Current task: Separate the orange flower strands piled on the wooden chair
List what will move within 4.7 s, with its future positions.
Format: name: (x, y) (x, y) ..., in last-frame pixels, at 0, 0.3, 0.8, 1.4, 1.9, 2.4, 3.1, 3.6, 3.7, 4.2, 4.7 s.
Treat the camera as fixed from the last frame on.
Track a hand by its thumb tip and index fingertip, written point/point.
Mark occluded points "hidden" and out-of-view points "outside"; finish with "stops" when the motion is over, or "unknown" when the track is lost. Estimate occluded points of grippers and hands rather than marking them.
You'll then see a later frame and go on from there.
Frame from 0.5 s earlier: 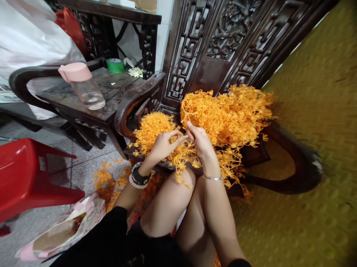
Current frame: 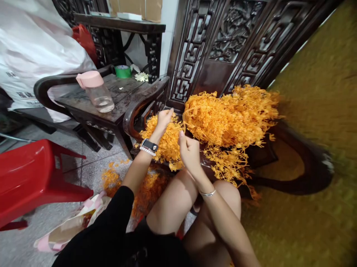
long orange flower strand: (177, 145) (203, 151) (219, 153) (204, 159) (206, 153) (198, 150) (213, 160) (229, 149) (227, 150) (197, 137) (184, 131)
right hand: (181, 132)/(186, 149) (210, 139)/(206, 158) (241, 125)/(231, 145) (209, 149)/(203, 170) (219, 131)/(216, 152) (208, 135)/(204, 153) (236, 130)/(221, 145) (228, 129)/(223, 123) (225, 131)/(223, 124) (213, 140)/(207, 133) (207, 168)/(198, 153)

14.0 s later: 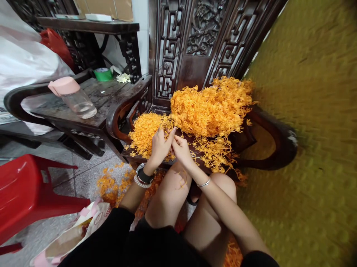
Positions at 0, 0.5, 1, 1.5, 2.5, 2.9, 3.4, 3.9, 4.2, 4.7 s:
long orange flower strand: (173, 137) (171, 139) (173, 135) (191, 151) (175, 135) (175, 140) (183, 138) (186, 154) (185, 156) (186, 160)
left hand: (175, 130)/(170, 133) (165, 116)/(158, 129) (169, 101)/(164, 114) (138, 82)/(135, 95) (171, 111)/(167, 112) (162, 113)/(159, 128) (149, 112)/(148, 117) (169, 112)/(187, 113) (180, 114)/(194, 128) (176, 108)/(179, 117)
right hand: (169, 133)/(171, 144) (166, 139)/(165, 151) (172, 129)/(168, 142) (192, 129)/(186, 142) (175, 139)/(174, 144) (174, 142)/(174, 150) (186, 145)/(185, 151) (188, 136)/(188, 149) (186, 139)/(186, 151) (190, 148)/(188, 167)

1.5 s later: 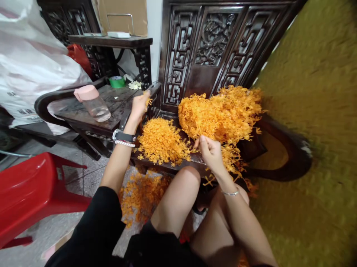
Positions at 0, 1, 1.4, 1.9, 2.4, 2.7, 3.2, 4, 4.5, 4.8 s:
long orange flower strand: (200, 154) (184, 139) (183, 143) (191, 142) (194, 157) (193, 159) (194, 163) hidden hidden hidden
left hand: (151, 87)/(147, 99) (180, 115)/(177, 115) (172, 116)/(168, 130) (158, 114)/(156, 120) (180, 116)/(196, 117) (190, 118)/(203, 132) (186, 112)/(188, 121) (216, 157)/(209, 150) (221, 170)/(217, 154) (214, 161)/(214, 152)
right hand: (201, 133)/(195, 145) (184, 142)/(182, 147) (183, 145)/(182, 153) (194, 148)/(192, 154) (197, 139)/(196, 152) (195, 143)/(194, 154) (199, 151)/(196, 169) outside (229, 216)/(229, 219) outside/(223, 265)

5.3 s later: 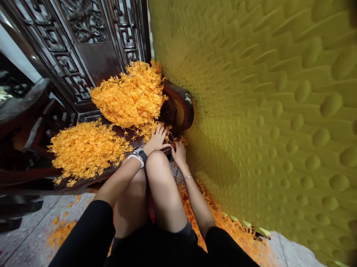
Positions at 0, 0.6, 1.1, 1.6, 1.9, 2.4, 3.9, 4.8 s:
branching orange flower sprig: (177, 139) (182, 149) (195, 175) (194, 135) (190, 130) (182, 187) (173, 153) (113, 109)
left hand: (169, 143)/(168, 132) (170, 140)/(169, 131) (157, 127)/(159, 120) (163, 133)/(162, 130) (160, 133)/(154, 121) (126, 122)/(127, 123) (156, 139)/(160, 141) (102, 124)/(105, 112)
right hand: (173, 145)/(172, 142) (197, 151)/(196, 151) (208, 175)/(218, 190) (206, 165)/(202, 153) (192, 160)/(199, 141) (198, 161)/(209, 143) (208, 61)/(191, 45) (110, 90)/(101, 85)

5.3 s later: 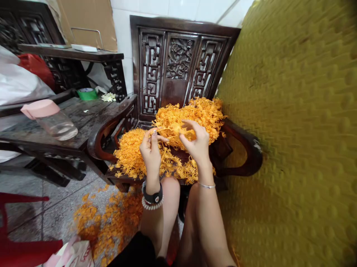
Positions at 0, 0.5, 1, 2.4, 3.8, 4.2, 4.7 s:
branching orange flower sprig: (174, 133) (160, 132) (169, 144) (234, 126) (251, 135) (281, 140) (202, 139)
left hand: (156, 132)/(159, 130) (157, 133)/(158, 122) (165, 140)/(171, 133) (155, 134)/(159, 133) (187, 157)/(195, 148) (169, 149)/(176, 148) (197, 156)/(192, 138)
right hand: (182, 134)/(180, 123) (160, 143)/(161, 131) (166, 136)/(167, 140) (225, 126)/(226, 128) (247, 130)/(247, 131) (272, 132)/(269, 137) (203, 138)/(202, 151)

